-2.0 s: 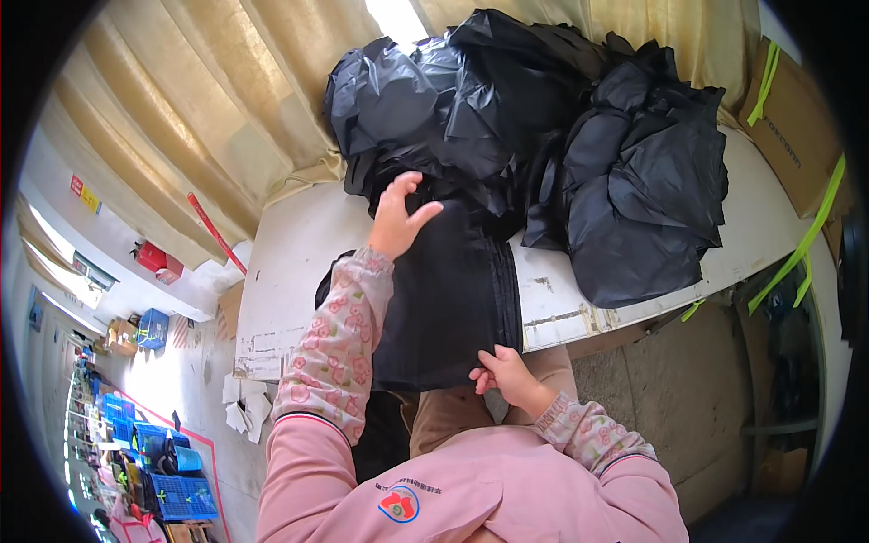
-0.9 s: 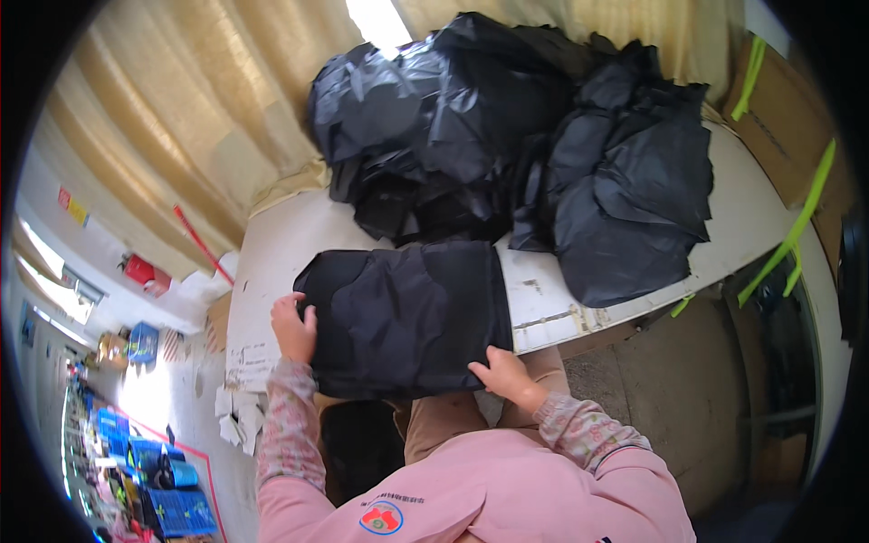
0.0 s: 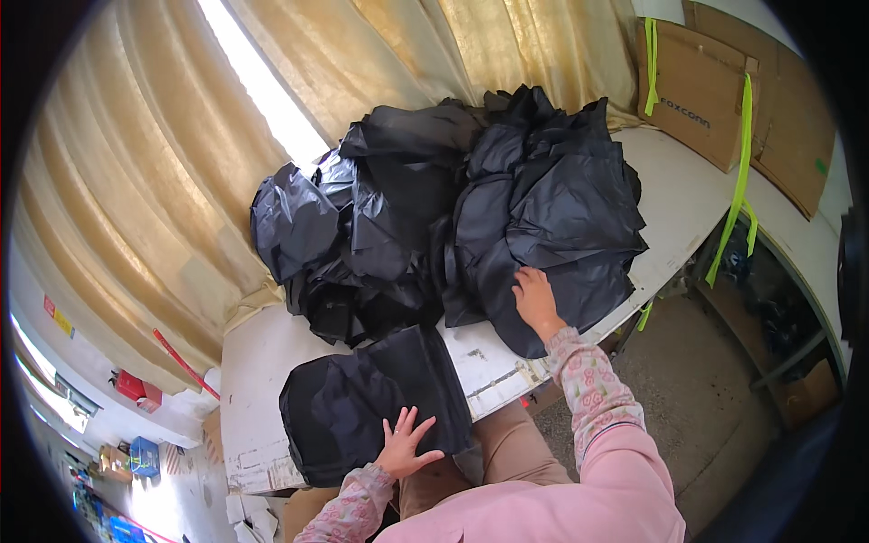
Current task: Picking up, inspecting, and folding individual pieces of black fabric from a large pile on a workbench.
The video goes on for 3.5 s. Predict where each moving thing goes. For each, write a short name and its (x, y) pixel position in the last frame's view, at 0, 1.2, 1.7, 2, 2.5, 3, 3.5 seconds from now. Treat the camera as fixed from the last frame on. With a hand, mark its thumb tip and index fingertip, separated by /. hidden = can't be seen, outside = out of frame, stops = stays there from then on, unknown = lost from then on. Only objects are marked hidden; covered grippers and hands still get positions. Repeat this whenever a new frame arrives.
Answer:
black fabric panel with mesh trim: (576, 214) (573, 375) (525, 397) (502, 414) (465, 422) (496, 441) (466, 422)
left hand: (445, 458)/(435, 419) (512, 451)/(541, 428) (478, 401)/(452, 331) (453, 377)/(456, 357) (443, 372)/(445, 360) (471, 468)/(487, 438) (457, 417)/(470, 379)
right hand: (515, 293)/(521, 273) (607, 336)/(595, 323) (547, 371)/(524, 345) (544, 409)/(527, 389) (517, 482)/(555, 401) (578, 365)/(573, 339) (541, 354)/(545, 321)

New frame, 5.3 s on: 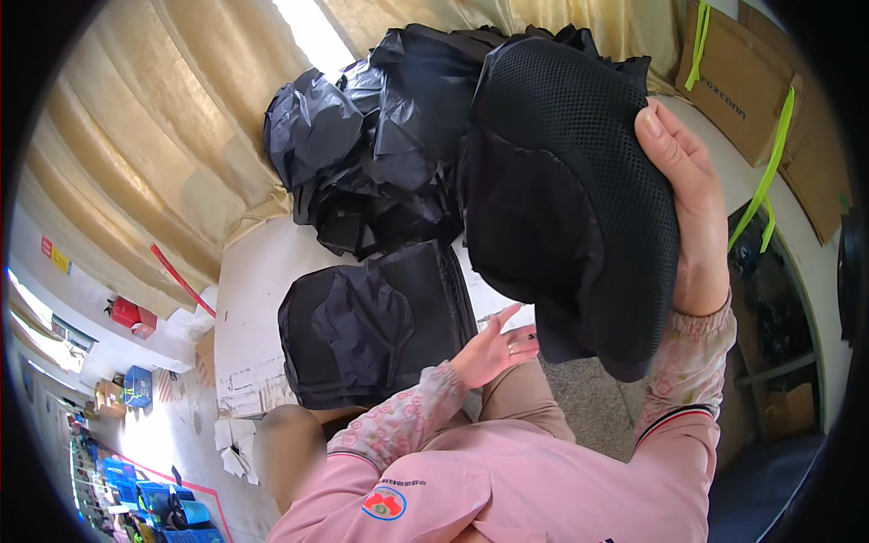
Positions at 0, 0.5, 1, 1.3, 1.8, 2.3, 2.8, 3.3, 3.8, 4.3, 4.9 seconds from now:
black fabric panel with mesh trim: (568, 204) (504, 266) (438, 229) (349, 287) (355, 327) (371, 321) stops
black fabric panel with mesh trim: (578, 207) (578, 207) (578, 207) (578, 207) (578, 207) (578, 207) (578, 208) (543, 268) (542, 315) (550, 335) (565, 294)
left hand: (503, 323)/(526, 311) (499, 308)/(518, 299) (263, 270)/(277, 256) (223, 294)/(225, 289) (448, 401)/(453, 349) (444, 391)/(451, 349) (455, 376)/(455, 340) (482, 302)/(465, 281) (520, 394)/(552, 364) (518, 403)/(552, 374) (470, 357)/(451, 248)
right hand: (642, 111)/(616, 113) (560, 224)/(569, 213) (595, 226)/(581, 186) (463, 284)/(464, 246) (434, 306)/(451, 291) (437, 245)/(439, 238) (516, 267)/(534, 240) (508, 345)/(507, 340) (527, 290)/(522, 269) (564, 332)/(545, 338) (560, 306)/(558, 274)

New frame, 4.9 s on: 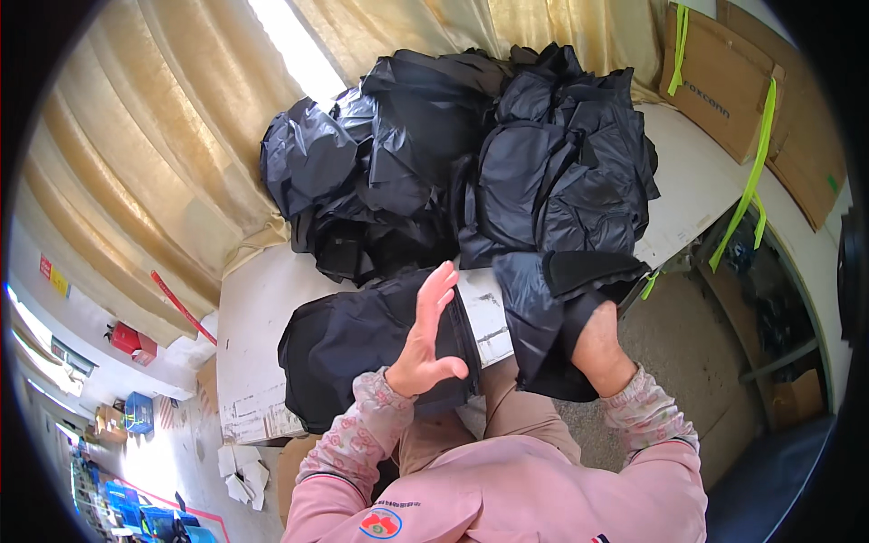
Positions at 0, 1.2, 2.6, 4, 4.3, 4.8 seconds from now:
black fabric panel with mesh trim: (559, 310) (527, 325) (487, 308) (475, 311) (475, 278) (464, 320)
left hand: (471, 375)/(447, 272) (473, 275)/(486, 260) (396, 263)/(412, 264) (398, 330)/(425, 309) (342, 310)/(355, 287) (367, 307)/(379, 308)
right hand: (556, 321)/(552, 291) (573, 383)/(560, 338) (529, 307)/(530, 282) (564, 262)/(571, 261) (606, 233)/(601, 232) (568, 233)/(556, 225)

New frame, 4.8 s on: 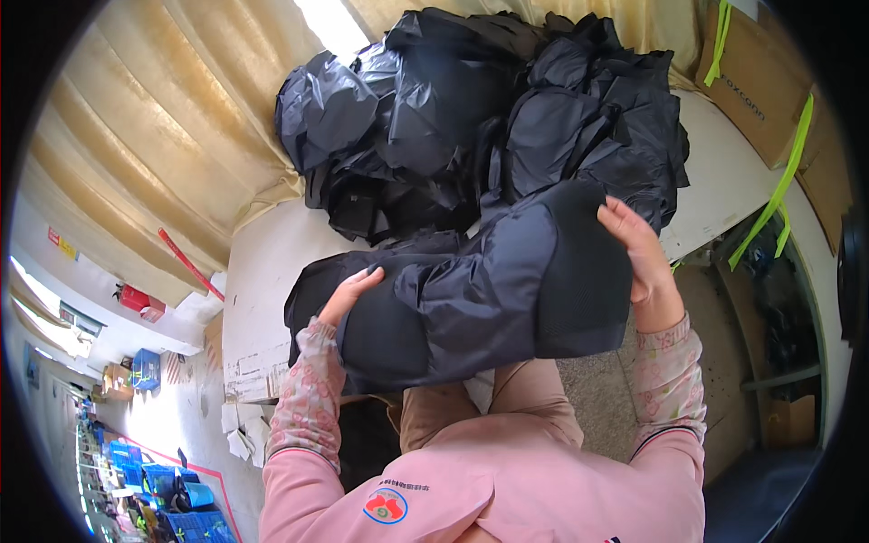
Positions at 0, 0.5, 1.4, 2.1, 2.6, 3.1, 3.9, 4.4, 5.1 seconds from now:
black fabric panel with mesh trim: (482, 292) (476, 219) (362, 252) (390, 315) (389, 323) (389, 321) (374, 328) (380, 323) (382, 318)
left hand: (380, 269)/(392, 270) (493, 393)/(512, 373) (263, 318)/(260, 301) (328, 377)/(335, 354) (323, 333)/(315, 320) (275, 296)/(280, 303) (275, 304)/(278, 306) (282, 302)/(283, 296) (414, 356)/(421, 318)
right hand: (602, 210)/(588, 201) (460, 39)/(470, 39) (448, 223)/(441, 202) (457, 223)/(457, 231) (463, 242)/(465, 250) (489, 239)/(481, 251) (463, 239)/(461, 243) (469, 227)/(462, 216) (452, 290)/(460, 262)

